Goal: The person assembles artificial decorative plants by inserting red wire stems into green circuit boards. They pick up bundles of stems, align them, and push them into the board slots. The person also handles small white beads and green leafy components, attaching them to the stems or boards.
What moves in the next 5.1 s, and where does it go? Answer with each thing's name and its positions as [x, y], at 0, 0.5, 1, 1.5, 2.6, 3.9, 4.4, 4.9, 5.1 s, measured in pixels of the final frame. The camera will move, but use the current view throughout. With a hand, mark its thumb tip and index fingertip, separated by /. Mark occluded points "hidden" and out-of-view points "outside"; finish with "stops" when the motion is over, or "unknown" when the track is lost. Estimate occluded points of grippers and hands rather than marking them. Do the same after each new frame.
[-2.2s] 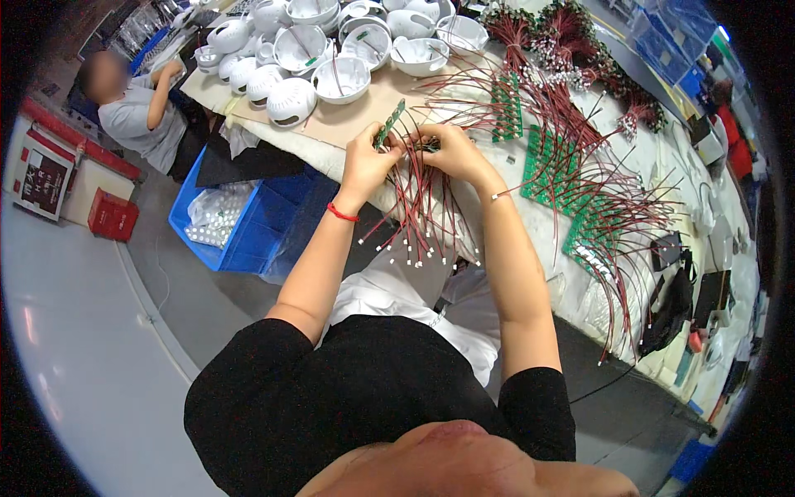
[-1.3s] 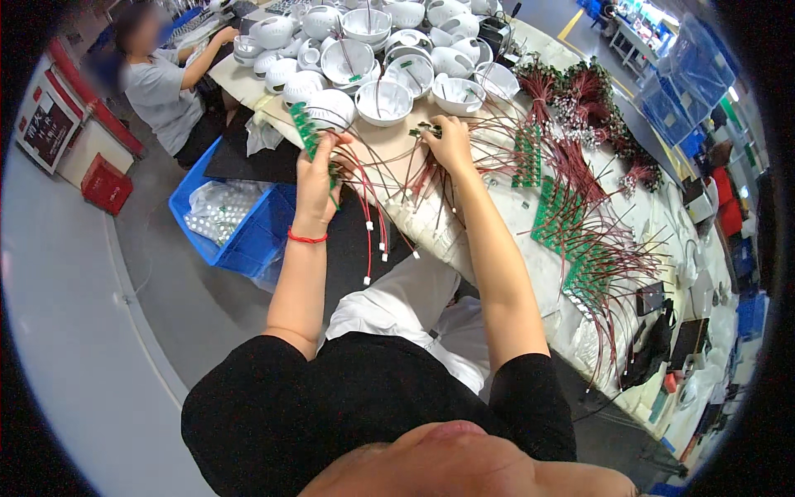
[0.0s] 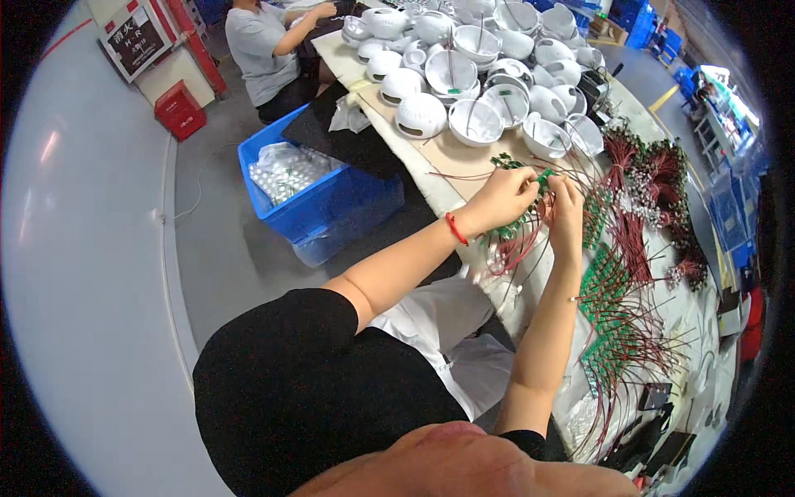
green circuit board strip with red wires: [524, 205] [513, 201] [508, 203] [504, 210] [495, 210] [500, 193] [504, 182] [508, 172] [507, 165]
left hand: [535, 185]/[532, 185] [532, 185]/[523, 186] [522, 185]/[515, 184] [519, 188]/[515, 187] [499, 190]/[497, 184] [497, 190]/[501, 182] [499, 190]/[506, 174] [497, 193]/[498, 190] [494, 191]/[504, 184]
right hand: [554, 175]/[551, 186] [536, 179]/[531, 178] [526, 178]/[525, 176] [530, 181]/[527, 176] [507, 188]/[512, 182] [506, 192]/[506, 192] [507, 189]/[507, 189] [502, 189]/[511, 185] [508, 193]/[508, 189]

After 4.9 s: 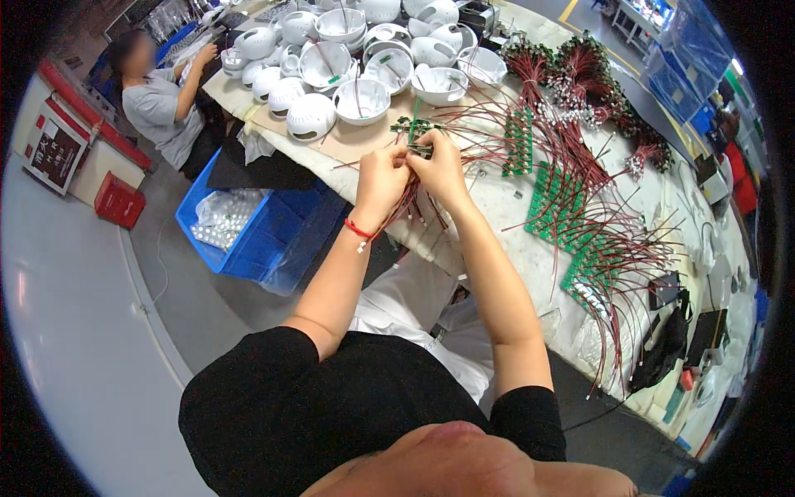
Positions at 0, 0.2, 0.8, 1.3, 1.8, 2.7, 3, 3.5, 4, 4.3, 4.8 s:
green circuit board strip with red wires: [412, 134] [408, 127] [410, 121] [377, 104] [346, 113] [598, 304] [658, 374] hidden hidden hidden hidden
bunch of small boards with red wires: [422, 152] [430, 150] [427, 154] [435, 148] [414, 120] hidden hidden hidden hidden hidden hidden
left hand: [408, 159]/[410, 155] [405, 158]/[414, 147] [404, 155]/[411, 137] [384, 139]/[383, 124] [355, 147]/[356, 133] [451, 204]/[461, 197] [478, 246]/[487, 247] [403, 242]/[418, 227] [224, 211]/[217, 215] [265, 211]/[267, 207] [421, 195]/[436, 191]
right hand: [411, 153]/[421, 145] [419, 154]/[420, 150] [414, 156]/[417, 150] [421, 144]/[432, 140] [409, 125]/[426, 110] [636, 288]/[628, 258] [634, 365]/[631, 356] [472, 281]/[471, 268] [454, 274]/[449, 274] [476, 262]/[473, 262] [534, 151]/[543, 143]

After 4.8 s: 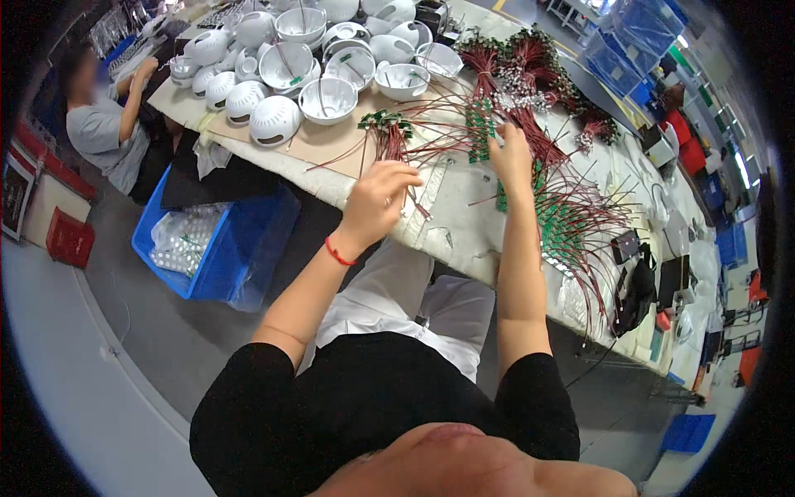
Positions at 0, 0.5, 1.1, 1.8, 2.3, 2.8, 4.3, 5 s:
green circuit board panel with red wires: [479, 129] [486, 126] [504, 116] [507, 113] [443, 107] [458, 161] hidden hidden
small green board with red wire: hidden hidden hidden [482, 181] [482, 181] [482, 181] [482, 181] [500, 188]
left hand: [402, 188]/[417, 183] [415, 203]/[419, 198] [417, 190]/[418, 185] [396, 169]/[407, 160] [441, 102]/[440, 88] [390, 242]/[384, 227] [418, 142]/[405, 136] [471, 178]/[490, 163]
right hand: [494, 137]/[502, 129] [495, 128]/[498, 121] [517, 122]/[517, 113] [535, 123]/[527, 108] [463, 125]/[451, 111] [466, 121]/[456, 117] [535, 118]/[521, 104] [545, 145]/[529, 112]

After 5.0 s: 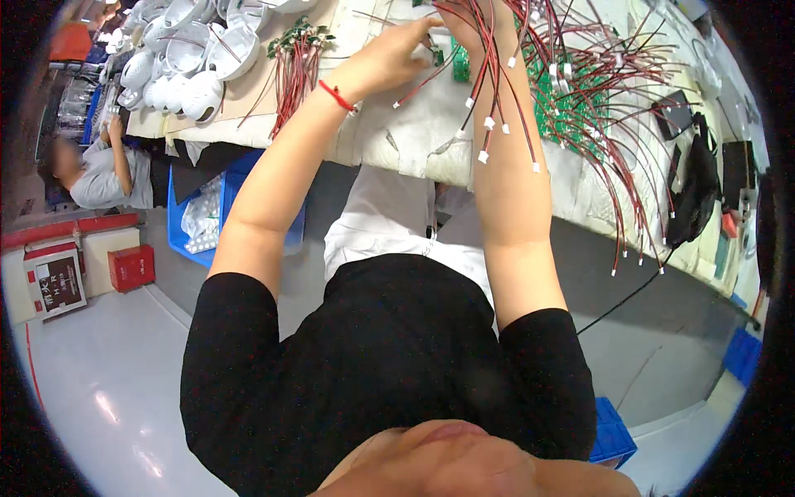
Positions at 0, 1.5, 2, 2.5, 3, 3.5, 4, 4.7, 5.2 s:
green circuit board panel with red wires: hidden outside outside [373, 4] [411, 19] stops
left hand: [423, 54]/[441, 27] [288, 32]/[281, 21] [287, 19]/[275, 1] outside outside outside outside outside outside

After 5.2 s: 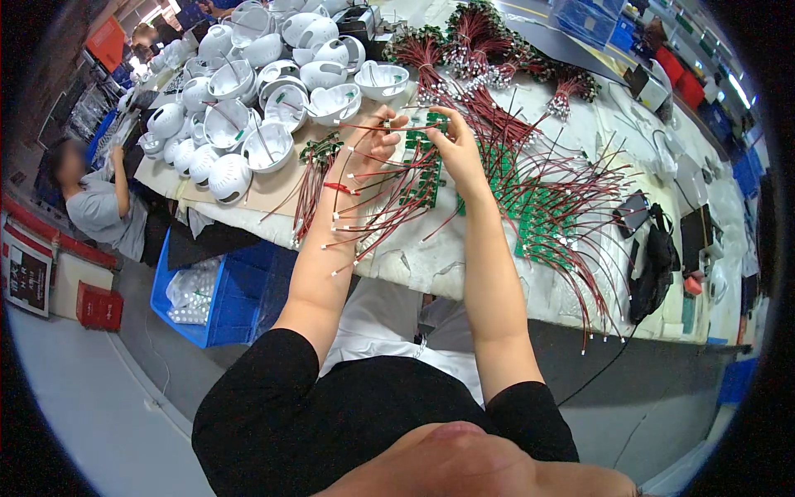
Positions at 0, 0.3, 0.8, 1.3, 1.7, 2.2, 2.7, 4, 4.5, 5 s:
green circuit board panel with red wires: [424, 160] [425, 159] [428, 160] [429, 161] [427, 159] [433, 162] [424, 145] [435, 129] [454, 120] [454, 116]
bunch of small boards with red wires: [384, 125] [377, 129] [393, 136] [394, 135] [400, 141] [395, 149] [403, 152] [411, 158] [404, 145] [308, 128]
left hand: [379, 107]/[392, 115] [380, 112]/[391, 108] [417, 135]/[416, 136] [410, 128]/[413, 127] [418, 140]/[415, 135] [409, 152]/[412, 153] [415, 157]/[414, 154] [418, 170]/[417, 157] [412, 156]/[410, 147] [326, 132]/[330, 119]
right hand: [429, 130]/[431, 112] [429, 131]/[432, 112] [430, 131]/[434, 121] [426, 144]/[429, 135] [423, 141]/[433, 135] [430, 150]/[435, 138] [426, 157]/[436, 147] [434, 162]/[439, 143] [438, 151]/[448, 133] [435, 134]/[440, 124]

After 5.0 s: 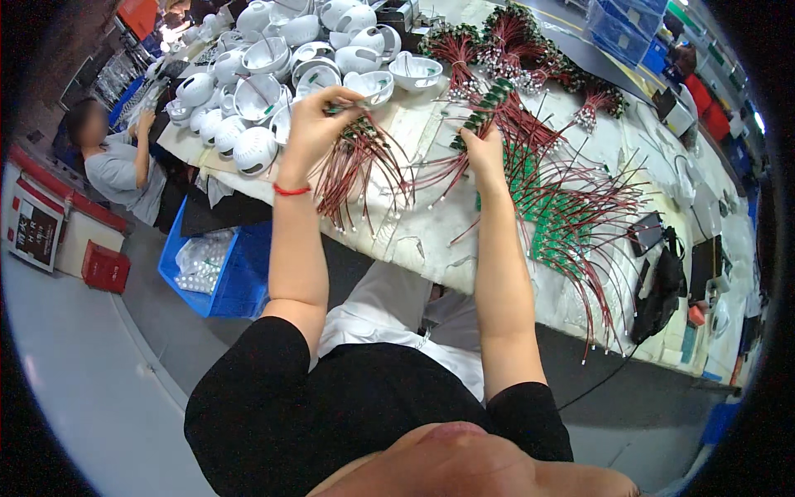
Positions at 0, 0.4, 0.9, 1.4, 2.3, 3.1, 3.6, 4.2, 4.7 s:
green circuit board panel with red wires: [482, 114] [476, 116] [483, 114] [445, 115] [474, 113] [433, 136] [437, 143] stops
bunch of small boards with red wires: [338, 108] [284, 106] [252, 97] [300, 98] [355, 121] hidden hidden hidden hidden
left hand: [356, 114]/[361, 102] [296, 107]/[299, 99] [259, 92]/[258, 85] [315, 93]/[315, 84] [354, 138]/[365, 107] [432, 114]/[437, 103] [444, 111]/[450, 97] [424, 103]/[434, 98] [427, 119]/[438, 110]
right hand: [461, 129]/[467, 120] [458, 133]/[466, 123] [465, 132]/[478, 122] [423, 134]/[428, 129] [453, 134]/[462, 118] [457, 111]/[455, 105] [457, 117]/[458, 122] [444, 120]/[443, 118] [447, 121]/[452, 122]

